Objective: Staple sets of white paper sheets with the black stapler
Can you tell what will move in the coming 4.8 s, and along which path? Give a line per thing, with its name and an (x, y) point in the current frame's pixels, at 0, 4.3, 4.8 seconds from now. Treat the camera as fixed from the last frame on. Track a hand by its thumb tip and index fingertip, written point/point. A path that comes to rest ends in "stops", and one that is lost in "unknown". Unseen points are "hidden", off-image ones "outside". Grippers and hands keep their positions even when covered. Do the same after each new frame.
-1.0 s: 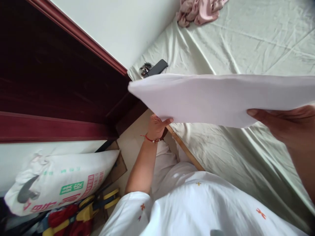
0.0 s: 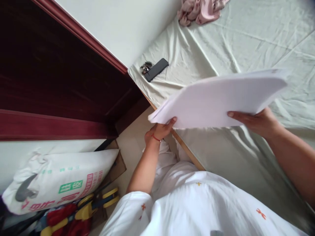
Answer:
stack of white paper sheets: (219, 100) hidden (236, 129)
black stapler: hidden (186, 99) (186, 92)
left hand: (176, 120)/(172, 113) (180, 116)/(189, 106) (183, 116)/(185, 103)

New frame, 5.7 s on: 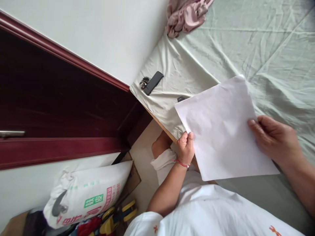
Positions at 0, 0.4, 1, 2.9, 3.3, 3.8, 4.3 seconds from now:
left hand: (191, 132)/(190, 143) (189, 133)/(190, 142) (190, 133)/(187, 144) (189, 132)/(188, 129) (185, 132)/(190, 132) (193, 134)/(188, 139) (186, 132)/(187, 137)

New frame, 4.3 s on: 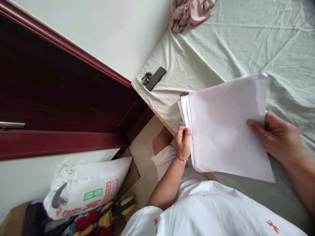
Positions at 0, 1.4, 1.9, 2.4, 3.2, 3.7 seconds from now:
left hand: (188, 128)/(189, 133) (187, 127)/(182, 124) (187, 127)/(186, 125) (187, 127)/(187, 127) (190, 127)/(191, 133) (190, 128)/(191, 134)

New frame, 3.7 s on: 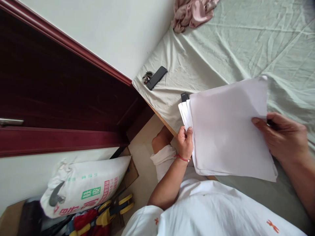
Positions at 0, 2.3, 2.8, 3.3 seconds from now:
stack of white paper sheets: (229, 128) (228, 134) (228, 134) (210, 127)
left hand: (190, 127)/(191, 133) (195, 128)/(193, 132) (195, 128)/(194, 132) (182, 124)/(181, 122)

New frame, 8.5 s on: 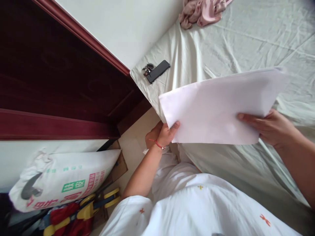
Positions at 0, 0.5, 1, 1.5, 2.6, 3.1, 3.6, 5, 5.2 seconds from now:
stack of white paper sheets: (219, 108) (225, 133) (241, 144) (235, 141) (234, 134) (242, 123) (220, 117) stops
left hand: (179, 122)/(181, 119) (194, 131)/(179, 140) (198, 131)/(189, 139) (186, 104)/(182, 116) (178, 114)/(190, 109) (176, 113)/(180, 107) (187, 123)/(188, 132) (191, 123)/(185, 131) (187, 122)/(184, 131)
right hand: (237, 116)/(238, 111) (249, 108)/(277, 73) (246, 124)/(250, 124) (240, 120)/(241, 124) (242, 119)/(242, 120) (262, 116)/(262, 114) (236, 114)/(234, 118) (233, 116)/(238, 117) (235, 116)/(245, 122)

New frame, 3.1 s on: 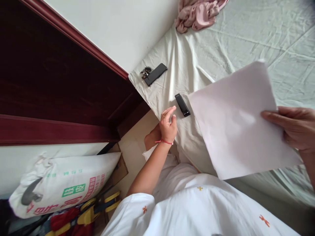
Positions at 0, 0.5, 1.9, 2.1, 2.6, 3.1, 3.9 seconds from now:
stack of white paper sheets: (239, 123) (217, 117) (217, 120) (216, 119) stops
left hand: (174, 114)/(177, 108) (185, 123)/(186, 133) (188, 123)/(183, 131) (185, 122)/(182, 132) (185, 123)/(184, 123) (184, 122)/(183, 128) (185, 122)/(182, 129)
right hand: (258, 114)/(258, 113) (233, 113)/(231, 117) (230, 115)/(235, 116) (231, 115)/(242, 121) (231, 115)/(245, 120) (232, 116)/(238, 120) (232, 116)/(236, 119)

